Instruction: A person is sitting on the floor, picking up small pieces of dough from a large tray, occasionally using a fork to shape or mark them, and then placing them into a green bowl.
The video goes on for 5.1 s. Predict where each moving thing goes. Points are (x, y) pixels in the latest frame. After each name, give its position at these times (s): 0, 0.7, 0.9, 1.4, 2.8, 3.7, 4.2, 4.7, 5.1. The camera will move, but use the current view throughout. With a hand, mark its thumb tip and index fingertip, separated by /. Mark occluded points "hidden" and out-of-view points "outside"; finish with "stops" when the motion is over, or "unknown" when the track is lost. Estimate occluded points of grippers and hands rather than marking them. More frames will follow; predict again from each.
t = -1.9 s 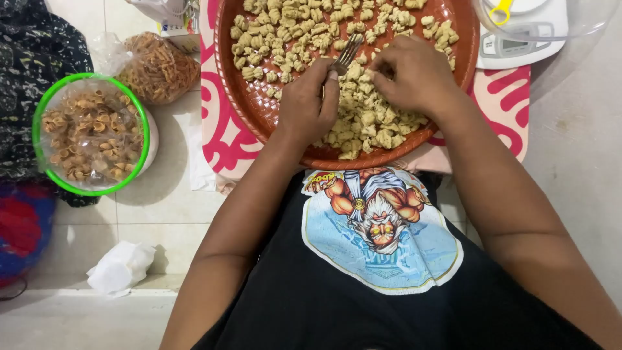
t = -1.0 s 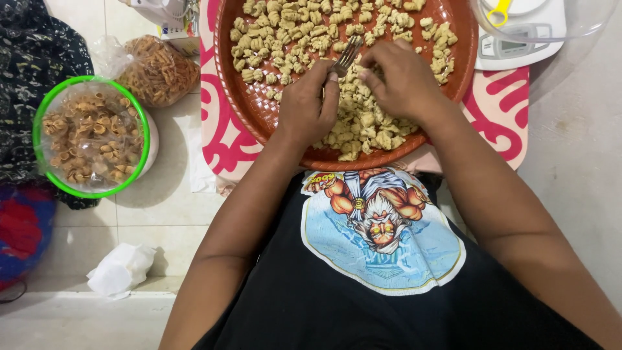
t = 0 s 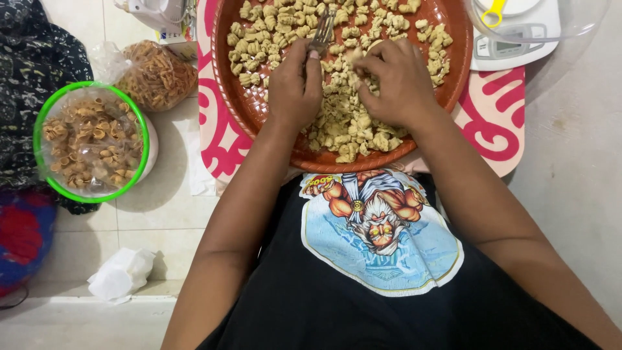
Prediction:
metal fork: (317, 49) (323, 53) (323, 54) (325, 56) (336, 74) (333, 73) (329, 74) (336, 79) (329, 75)
small dough piece: hidden hidden hidden hidden (357, 69) (357, 67) (357, 62) (357, 65) (373, 55)
left hand: (314, 56)/(324, 52) (318, 61)/(328, 54) (319, 62)/(328, 56) (320, 63)/(329, 58) (351, 79)/(349, 71) (349, 74)/(348, 67) (347, 69)/(350, 62) (346, 74)/(351, 59) (343, 65)/(344, 58)
right hand: (365, 85)/(359, 64) (362, 92)/(348, 73) (361, 95)/(358, 82) (362, 91)/(353, 79) (362, 64)/(364, 67) (354, 72)/(362, 65) (364, 62)/(360, 54) (363, 68)/(363, 63) (377, 51)/(374, 53)

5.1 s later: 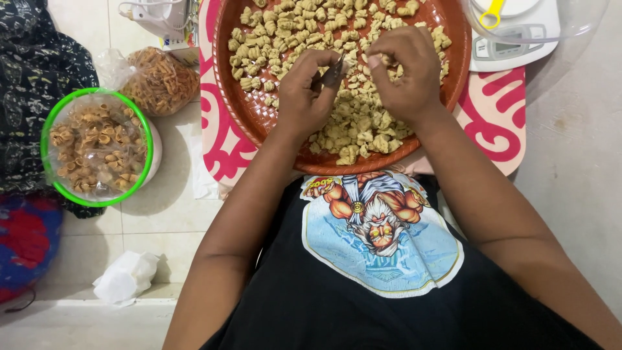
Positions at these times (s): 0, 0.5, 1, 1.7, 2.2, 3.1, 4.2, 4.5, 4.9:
metal fork: (328, 79) (335, 86) (336, 94) (333, 98) (339, 103) (330, 98) (329, 83) (333, 89) (334, 89)
small dough piece: (370, 59) (355, 66) (357, 62) (353, 69) (355, 74) (353, 75) (353, 59) (352, 65) (351, 57)
left hand: (341, 69)/(342, 62) (344, 78)/(348, 64) (355, 78)/(354, 55) (355, 75)/(350, 68) (351, 74)/(349, 69) (347, 71)/(342, 68) (339, 81)/(341, 62) (343, 68)/(346, 66) (339, 75)/(343, 60)
right hand: (374, 55)/(372, 57) (363, 70)/(361, 66) (366, 64)/(372, 61) (358, 69)/(361, 65) (365, 71)/(366, 70) (347, 72)/(359, 67) (364, 62)/(362, 50) stops

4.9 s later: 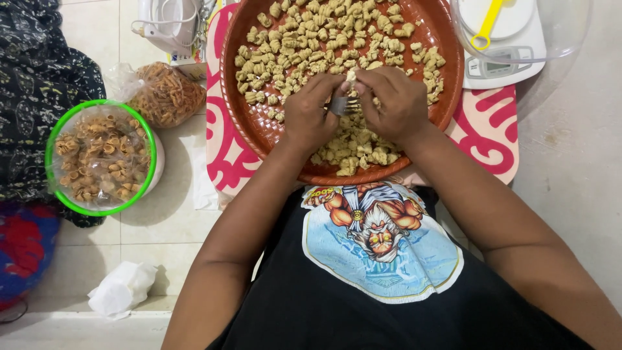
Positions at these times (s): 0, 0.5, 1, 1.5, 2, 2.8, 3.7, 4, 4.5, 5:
metal fork: (334, 105) (336, 106) (336, 116) (338, 115) (338, 113) (333, 113) (332, 108) (330, 93) (323, 82) (323, 83)
small dough piece: (351, 76) (353, 78) (352, 88) (362, 82) (362, 84) (352, 83) (354, 86) (368, 79) (364, 75) (372, 67)
left hand: (339, 92)/(344, 79) (342, 92)/(346, 80) (348, 92)/(352, 88) (349, 90)/(352, 83) (349, 90)/(351, 80) (345, 85)/(350, 80) (347, 83)/(348, 93) (340, 93)/(339, 71) (327, 84)/(320, 59) (321, 86)/(319, 64)
right hand: (361, 79)/(360, 71) (361, 81)/(362, 78) (358, 89)/(350, 87) (369, 78)/(365, 74) (364, 86)/(365, 79) (360, 84)/(354, 74) (353, 85)/(349, 78) (364, 77)/(368, 78) (361, 73)/(363, 74) (370, 65)/(374, 64)

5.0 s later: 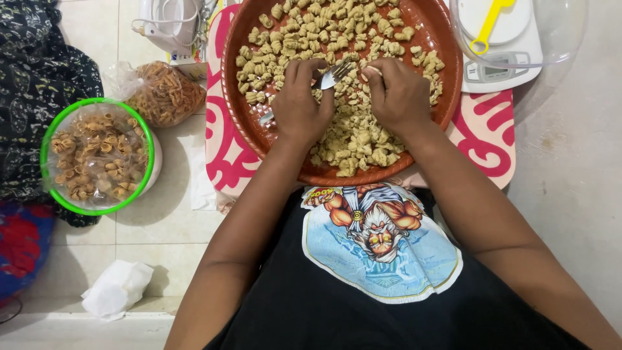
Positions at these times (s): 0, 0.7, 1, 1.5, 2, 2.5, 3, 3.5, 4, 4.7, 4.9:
metal fork: (323, 85) (325, 85) (324, 86) (326, 86) (327, 88) (327, 89) (329, 91) (329, 92) stops
small dough piece: (371, 70) (369, 73) (377, 69) (379, 68) (383, 68) (375, 69) (376, 72) (375, 69) (385, 63) (376, 71) (378, 72)
left hand: (321, 88)/(320, 65) (326, 89)/(324, 70) (325, 91)/(324, 71) (328, 91)/(326, 71) (329, 89)/(326, 72) (330, 92)/(326, 74) (333, 95)/(327, 74) (334, 96)/(327, 74) (341, 97)/(331, 71) stops
right hand: (370, 67)/(373, 67) (367, 73)/(367, 70) (373, 70)/(383, 90) (374, 67)/(376, 65) (375, 66)/(382, 64) (373, 69)/(389, 96) (369, 73)/(382, 69) (375, 68)/(386, 91) (384, 64)/(391, 89) (374, 70)/(381, 87) (374, 70)/(380, 83)

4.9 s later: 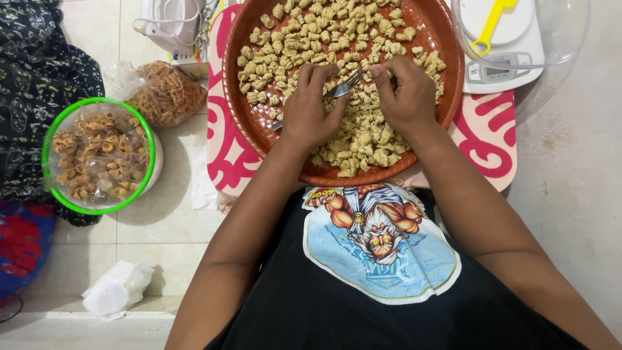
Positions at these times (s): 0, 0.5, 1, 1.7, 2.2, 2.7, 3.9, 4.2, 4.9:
small dough piece: (380, 70) (379, 73) (383, 73) (391, 63) (390, 67) (383, 67) (352, 93) (353, 91) (357, 88)
left hand: (342, 94)/(333, 69) (346, 85)/(346, 73) (348, 85)/(340, 91) (336, 83)/(334, 84) (355, 93)/(332, 104) (341, 89)/(335, 94) (349, 99)/(340, 95) stops
right hand: (376, 67)/(382, 81) (371, 72)/(379, 72) (376, 70)/(379, 76) (390, 63)/(389, 57) (388, 68)/(389, 62) (384, 68)/(385, 59) (359, 98)/(354, 89) (359, 97)/(357, 86) (360, 91)/(360, 81)

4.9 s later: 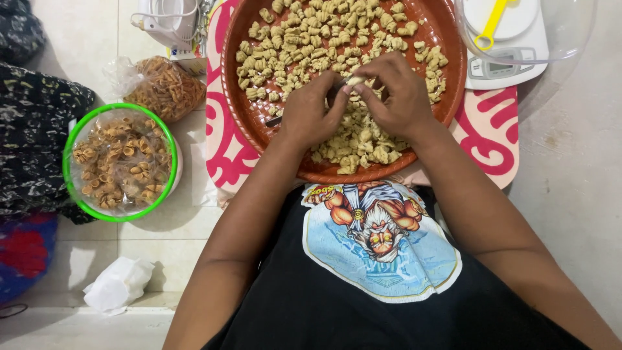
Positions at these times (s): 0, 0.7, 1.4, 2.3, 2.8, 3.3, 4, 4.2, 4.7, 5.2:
small dough piece: (356, 81) (382, 55) (360, 89) (361, 94) (368, 82) (369, 84) (356, 95) (360, 96) (344, 73) (342, 63)
left hand: (344, 91)/(341, 88) (342, 89)/(350, 90) (345, 94)/(354, 92) (355, 99)/(355, 100) (360, 96)/(361, 96) (359, 98)/(364, 93) (356, 103)/(350, 114) (360, 103)/(351, 115) (333, 83)/(344, 78) (334, 85)/(339, 83)
right hand: (359, 84)/(359, 74) (380, 58)/(381, 49) (363, 90)/(361, 89) (365, 79)/(366, 96) (385, 65)/(382, 88) (397, 58)/(372, 76) (359, 106)/(364, 99) (363, 105)/(366, 100) (359, 72)/(348, 58) (356, 85)/(357, 53)

